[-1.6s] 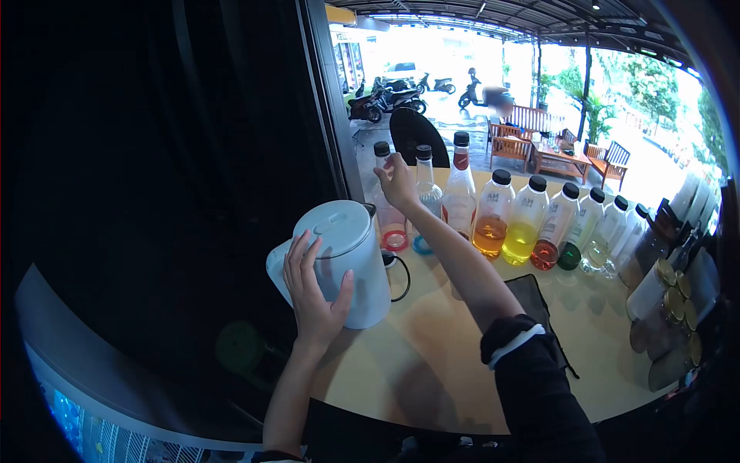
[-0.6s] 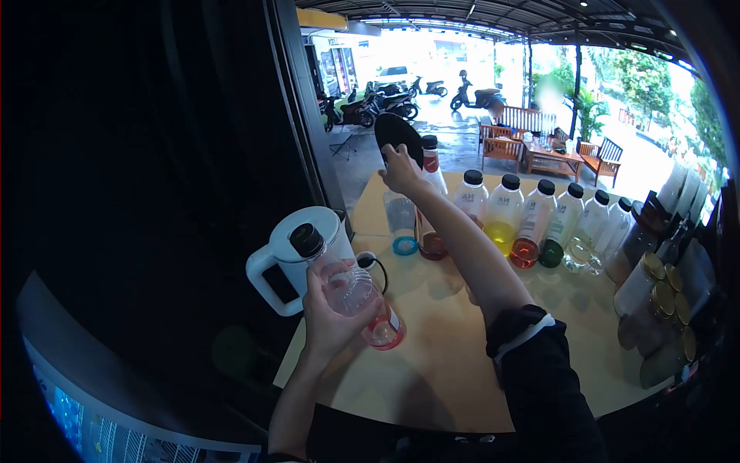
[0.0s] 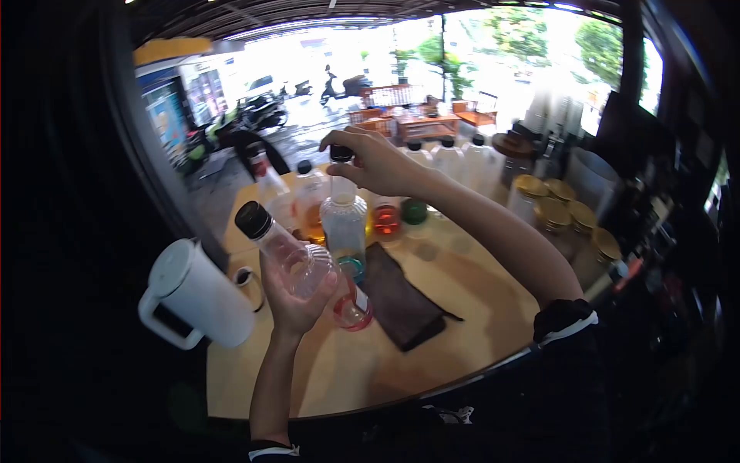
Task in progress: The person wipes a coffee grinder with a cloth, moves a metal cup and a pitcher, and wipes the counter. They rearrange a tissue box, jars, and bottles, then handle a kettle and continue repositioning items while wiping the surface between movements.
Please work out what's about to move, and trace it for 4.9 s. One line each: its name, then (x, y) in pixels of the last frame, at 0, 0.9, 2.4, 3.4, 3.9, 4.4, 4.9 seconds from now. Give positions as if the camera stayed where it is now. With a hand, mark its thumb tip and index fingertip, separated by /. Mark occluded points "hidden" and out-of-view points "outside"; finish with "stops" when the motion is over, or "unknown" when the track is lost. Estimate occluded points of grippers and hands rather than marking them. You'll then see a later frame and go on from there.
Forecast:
clear glass bottle with pink base: (314, 273) (518, 218) (524, 202) stops
clear glass bottle with blue base: (345, 222) (511, 166) (507, 186) stops
glass syrup bottle with red label: (273, 191) (273, 191) (280, 209) (445, 205) (471, 203) stops
plastic bottle of orange syrup: (310, 203) (310, 203) (316, 212) (490, 253) (500, 248) stops
dark gray cloth: (401, 299) (401, 299) (401, 299) (401, 299) (401, 299) (401, 299) (328, 277)
left hand: (330, 271)/(285, 227) (539, 221)/(520, 187) (278, 178)/(258, 178) (461, 176)/(442, 163) (496, 173)/(473, 159) (392, 268)/(374, 237) (265, 352)/(253, 335)
right hand: (330, 167)/(324, 144) (515, 144)/(510, 143) (291, 182)/(298, 165) (496, 211)/(498, 191) (511, 216)/(513, 197) (415, 276)/(412, 254) (291, 286)/(281, 269)

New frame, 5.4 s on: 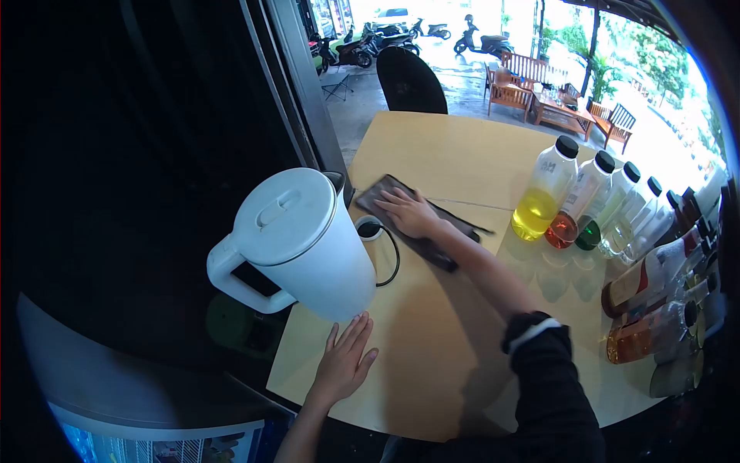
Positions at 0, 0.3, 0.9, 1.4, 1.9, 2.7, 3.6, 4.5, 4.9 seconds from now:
dark gray cloth: (416, 222) (428, 220) (482, 249) (440, 291) (405, 274) (391, 274) (463, 247) (511, 287) (415, 362)
white electric kettle: (306, 245) (306, 245) (306, 245) (307, 253) (274, 310) (272, 309) (273, 307) (321, 243) (321, 245)
right hand: (390, 211)/(378, 199) (406, 209)/(395, 195) (458, 234)/(460, 210) (411, 298)/(398, 275) (380, 273)/(373, 249) (353, 263)/(334, 262) (425, 246)/(422, 222) (482, 285)/(482, 257) (386, 393)/(370, 366)

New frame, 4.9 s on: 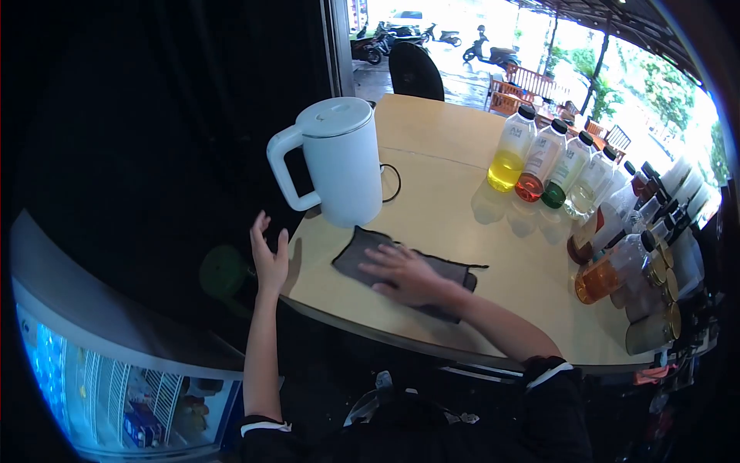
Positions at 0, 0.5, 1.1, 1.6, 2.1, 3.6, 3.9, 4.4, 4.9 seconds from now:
dark gray cloth: (402, 275) (392, 289) (359, 287) (401, 282) (452, 254) (504, 250) (492, 262) (314, 289) (535, 269)
left hand: (284, 229)/(264, 211) (263, 310)/(254, 298) (263, 284)/(256, 271) (322, 264)/(316, 249) (376, 249)/(371, 231) (379, 257)/(370, 234) (326, 276)/(322, 255) (272, 309)/(268, 292) (386, 285)/(389, 268)
right hand: (378, 285)/(366, 261) (361, 291)/(361, 259) (333, 296)/(319, 274) (374, 281)/(375, 250) (430, 241)/(430, 220) (488, 232)/(498, 212) (472, 244)/(486, 222) (281, 291)/(271, 269) (526, 243)/(543, 232)

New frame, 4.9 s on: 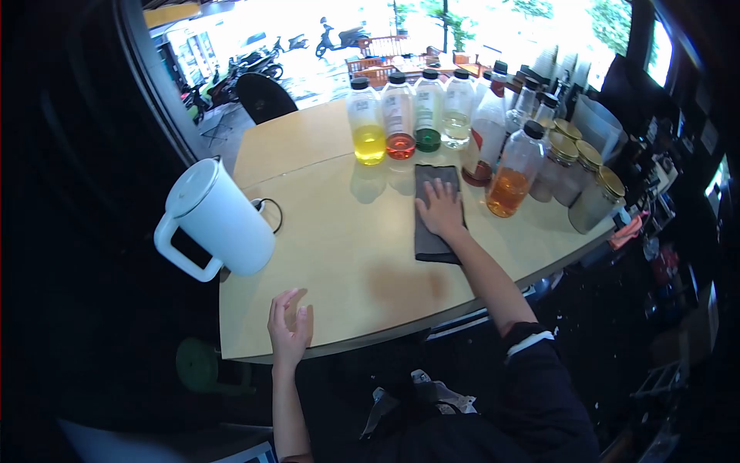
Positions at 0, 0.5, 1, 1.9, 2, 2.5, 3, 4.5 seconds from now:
dark gray cloth: (439, 214) (474, 257) (559, 250) (417, 211) (385, 205) (250, 326) (447, 279) (585, 290)
left hand: (302, 305)/(297, 290) (394, 268)/(393, 251) (413, 264)/(412, 247) (241, 340)/(234, 327) (228, 355)/(220, 343) (223, 357)/(215, 345) (356, 296)/(347, 278) (607, 279)/(603, 269)
right hand: (417, 198)/(429, 178) (466, 271)/(458, 248) (558, 240)/(562, 227) (400, 220)/(397, 202) (360, 216)/(358, 197) (242, 358)/(232, 345) (435, 302)/(427, 279) (618, 295)/(622, 277)

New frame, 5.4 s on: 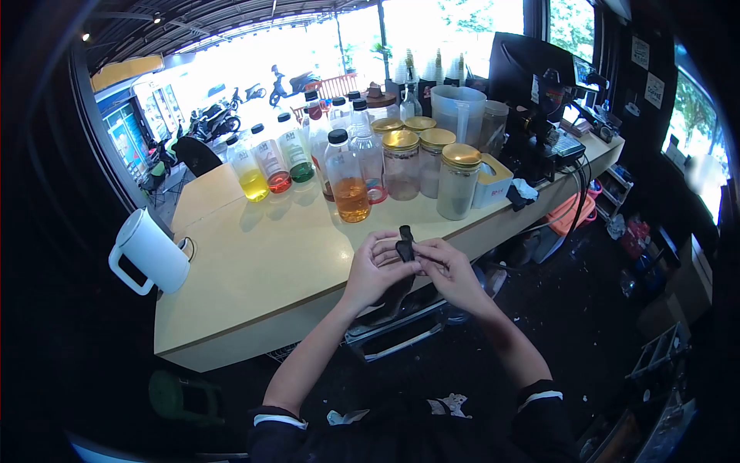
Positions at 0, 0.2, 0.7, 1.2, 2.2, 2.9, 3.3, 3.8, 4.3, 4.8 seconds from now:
glass syrup bottle with red label: (320, 139) (320, 139) (320, 139) (320, 139) (321, 144) (225, 169) (191, 194) (164, 203) (157, 208) (158, 208)
dark gray cloth: (399, 278) (395, 277) (250, 228) (249, 260) stops
left hand: (414, 259)/(399, 233) (391, 257)/(379, 229) (212, 188)/(198, 174) (222, 277)/(216, 260) (329, 166)/(311, 145) (236, 194)/(225, 173) (192, 227)/(192, 225) (209, 264)/(202, 259) stops
right hand: (423, 258)/(413, 243) (406, 258)/(398, 237) (250, 193)/(259, 178) (256, 263)/(252, 254) (299, 156)/(305, 151) (235, 206)/(241, 172) (201, 221)/(204, 196) (170, 224)/(174, 200) (166, 228)/(168, 203) (171, 231)/(175, 208)

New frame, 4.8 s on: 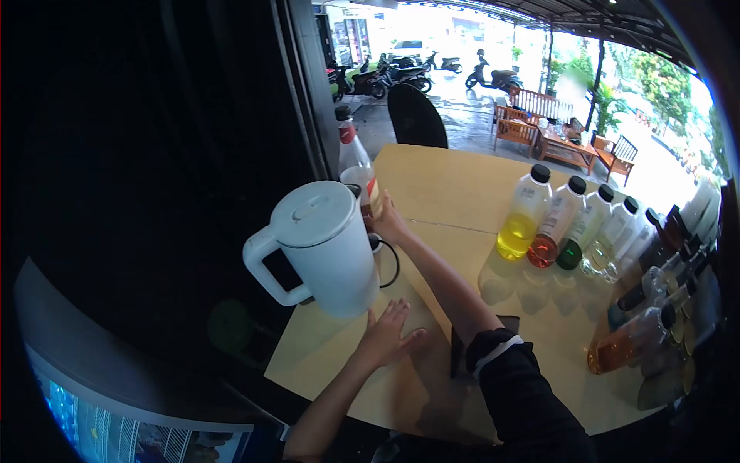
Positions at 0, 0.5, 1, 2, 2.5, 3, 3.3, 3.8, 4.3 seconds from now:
clear glass bottle with pink base: (676, 310) (676, 310) (676, 310) (711, 268) (566, 279) (463, 241) (422, 207) (393, 189) (393, 187)
left hand: (424, 330)/(404, 301) (511, 329)/(502, 309) (636, 371)/(642, 319) (636, 287)/(629, 247) (566, 304)/(548, 251) (462, 278)/(426, 247) (428, 335)/(415, 312) stops
right hand: (363, 216)/(383, 187) (520, 308)/(524, 303) (687, 318)/(698, 308) unknown

